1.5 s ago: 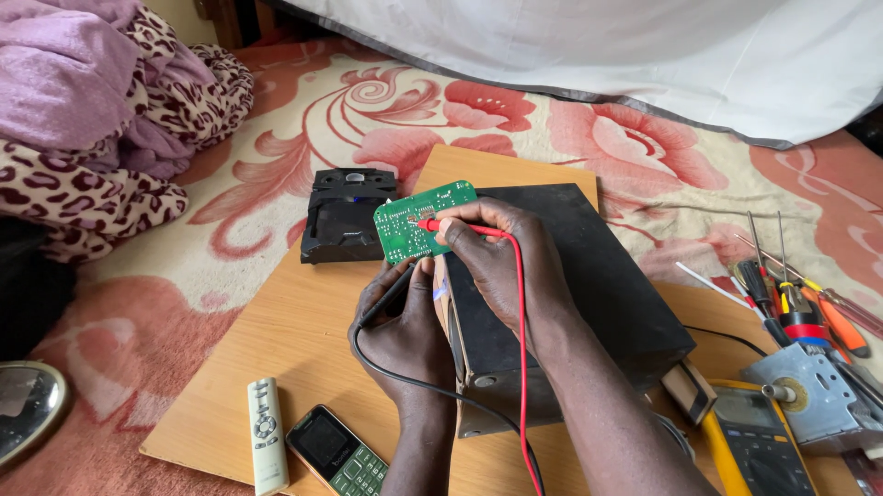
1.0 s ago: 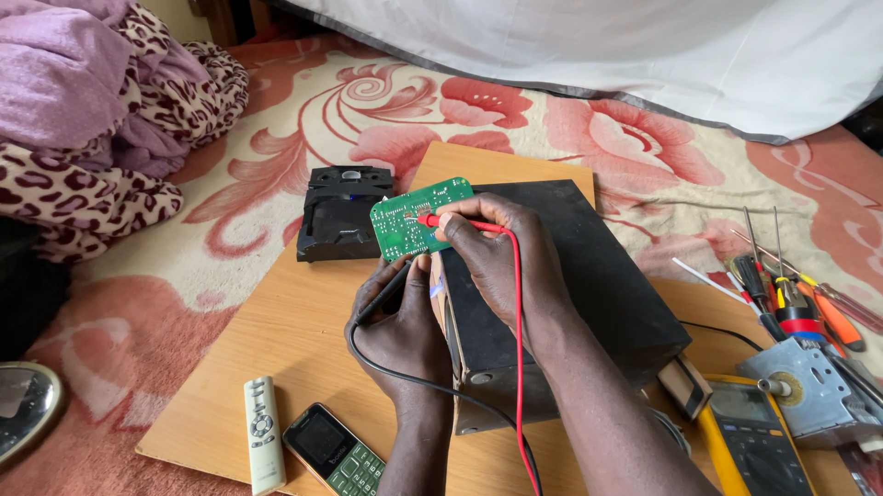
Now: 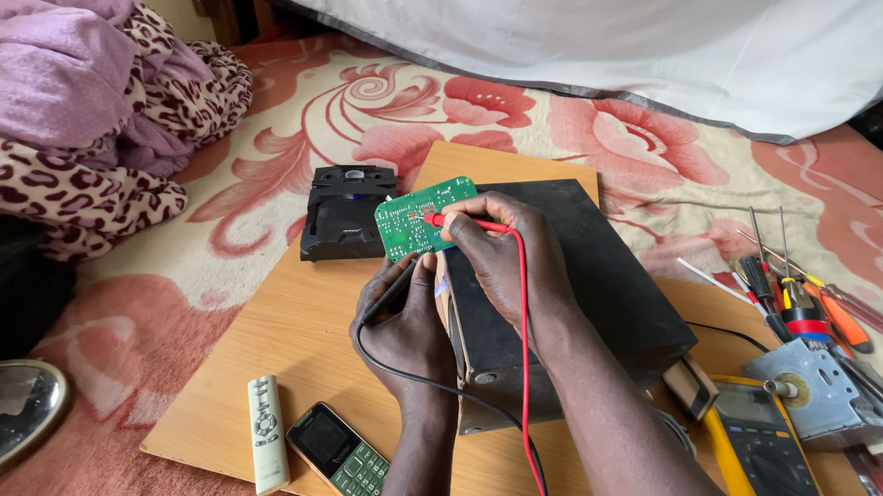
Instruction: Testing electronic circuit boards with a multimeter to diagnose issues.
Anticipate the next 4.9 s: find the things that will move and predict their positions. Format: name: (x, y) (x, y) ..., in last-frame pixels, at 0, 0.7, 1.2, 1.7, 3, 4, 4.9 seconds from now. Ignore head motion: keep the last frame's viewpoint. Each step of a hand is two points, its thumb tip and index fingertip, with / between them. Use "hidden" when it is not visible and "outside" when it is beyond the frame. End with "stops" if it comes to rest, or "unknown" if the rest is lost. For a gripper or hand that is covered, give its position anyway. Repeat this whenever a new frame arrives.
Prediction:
green and orange circuit board: (428, 219) (425, 218) (425, 218) (427, 218) (399, 254) (418, 300) (414, 306)
red multimeter probe: (470, 223) (466, 223) (464, 225) (468, 224) (470, 231) (430, 238) (448, 230)
black multimeter probe: (389, 291) (389, 290) (389, 290) (390, 290) (333, 320) (351, 298) (388, 282)
left hand: (435, 252)/(416, 257) (434, 252)/(417, 256) (434, 252)/(417, 256) (436, 252)/(417, 256) (353, 276)/(355, 289) (398, 242)/(399, 241) (423, 276)/(373, 281)
right hand: (448, 221)/(440, 212) (442, 222)/(434, 212) (439, 222)/(432, 213) (440, 223)/(433, 214) (451, 221)/(442, 219) (406, 242)/(402, 223) (424, 237)/(416, 229)

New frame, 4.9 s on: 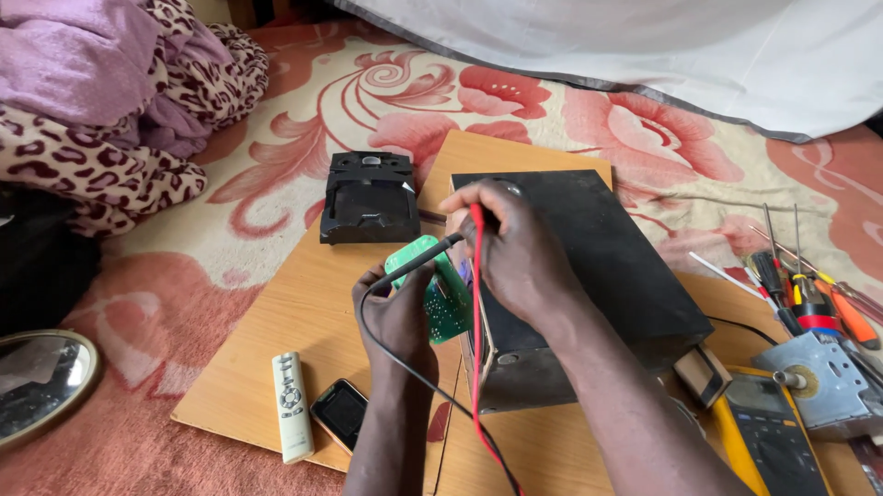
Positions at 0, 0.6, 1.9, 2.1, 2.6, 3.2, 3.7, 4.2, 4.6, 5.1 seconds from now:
green and orange circuit board: (436, 288) (382, 273) (369, 250) (374, 244) (383, 246) (398, 247) (402, 245) (401, 257) (386, 273) (388, 281)
red multimeter probe: (476, 214) (469, 213) (412, 267) (408, 272) (399, 283) (403, 332) stops
black multimeter probe: (414, 263) (422, 265) (419, 285) (420, 285) (415, 292) (427, 333) stops
left hand: (447, 258)/(396, 263) (430, 245)/(384, 275) (375, 254)/(359, 246) (385, 240)/(372, 234) (363, 232)/(375, 225) (380, 221)/(403, 225) (376, 226)/(399, 223) (384, 220)/(404, 235) (353, 237)/(371, 244) (364, 220)/(397, 259)
right hand: (451, 220)/(443, 213) (451, 222)/(434, 205) (430, 256)/(424, 253) (434, 255)/(426, 261) (421, 268)/(411, 270) (422, 243)/(421, 256) (427, 252)/(439, 253) (432, 261)/(436, 254) (432, 256)/(434, 251) (434, 252)/(437, 268)

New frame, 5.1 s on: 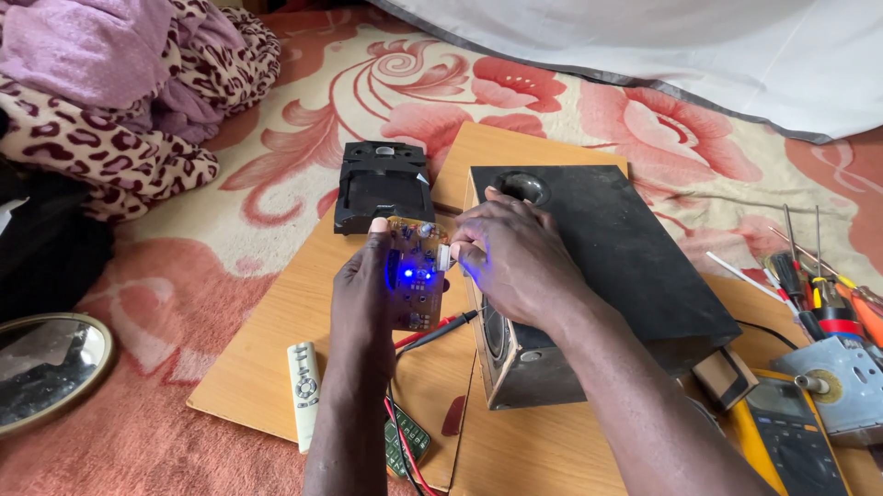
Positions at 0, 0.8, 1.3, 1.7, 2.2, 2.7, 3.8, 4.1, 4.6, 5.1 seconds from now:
left hand: (392, 210)/(421, 251) (422, 228)/(423, 253) (411, 220)/(424, 243) (391, 223)/(434, 232) (384, 220)/(427, 228) (393, 211)/(432, 226) (387, 219)/(414, 241) (384, 231)/(403, 245) stops
right hand: (458, 245)/(460, 261) (451, 250)/(460, 266) (456, 245)/(459, 261) (472, 238)/(466, 236) (444, 240)/(457, 248) (445, 253)/(454, 261) (431, 247)/(451, 263) (456, 247)/(461, 244) (464, 248)/(457, 235) (460, 246)/(458, 236)

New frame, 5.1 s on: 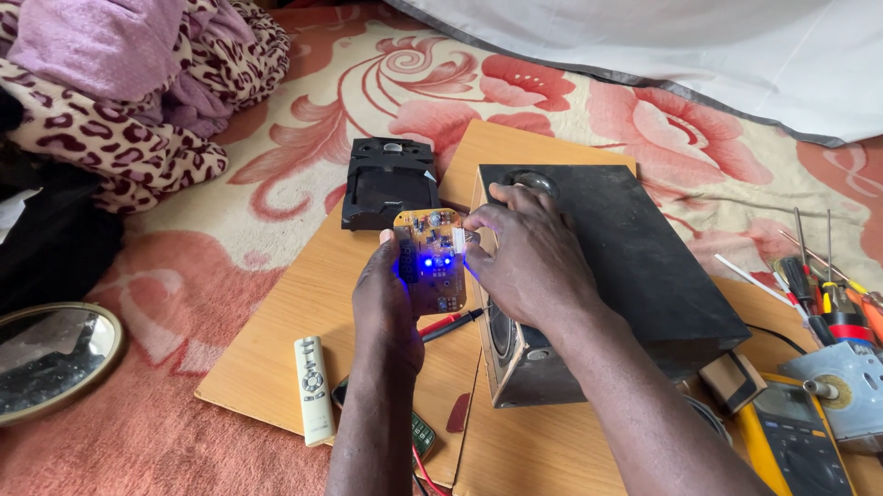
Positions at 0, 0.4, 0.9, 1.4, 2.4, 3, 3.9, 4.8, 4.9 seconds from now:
left hand: (390, 230)/(411, 238) (398, 224)/(415, 237) (438, 250)/(430, 244) (437, 241)/(429, 252) (458, 251)/(429, 251) (448, 236)/(438, 258) (452, 264)/(448, 248) (429, 252)/(434, 252) (422, 253)/(424, 255)
right hand: (468, 243)/(466, 233) (467, 247)/(469, 242) (468, 242)/(472, 240) (465, 252)/(469, 249) (467, 251)/(472, 244) (467, 248)/(473, 243) (471, 244)/(473, 237) (451, 268)/(463, 224) (449, 269)/(464, 225)

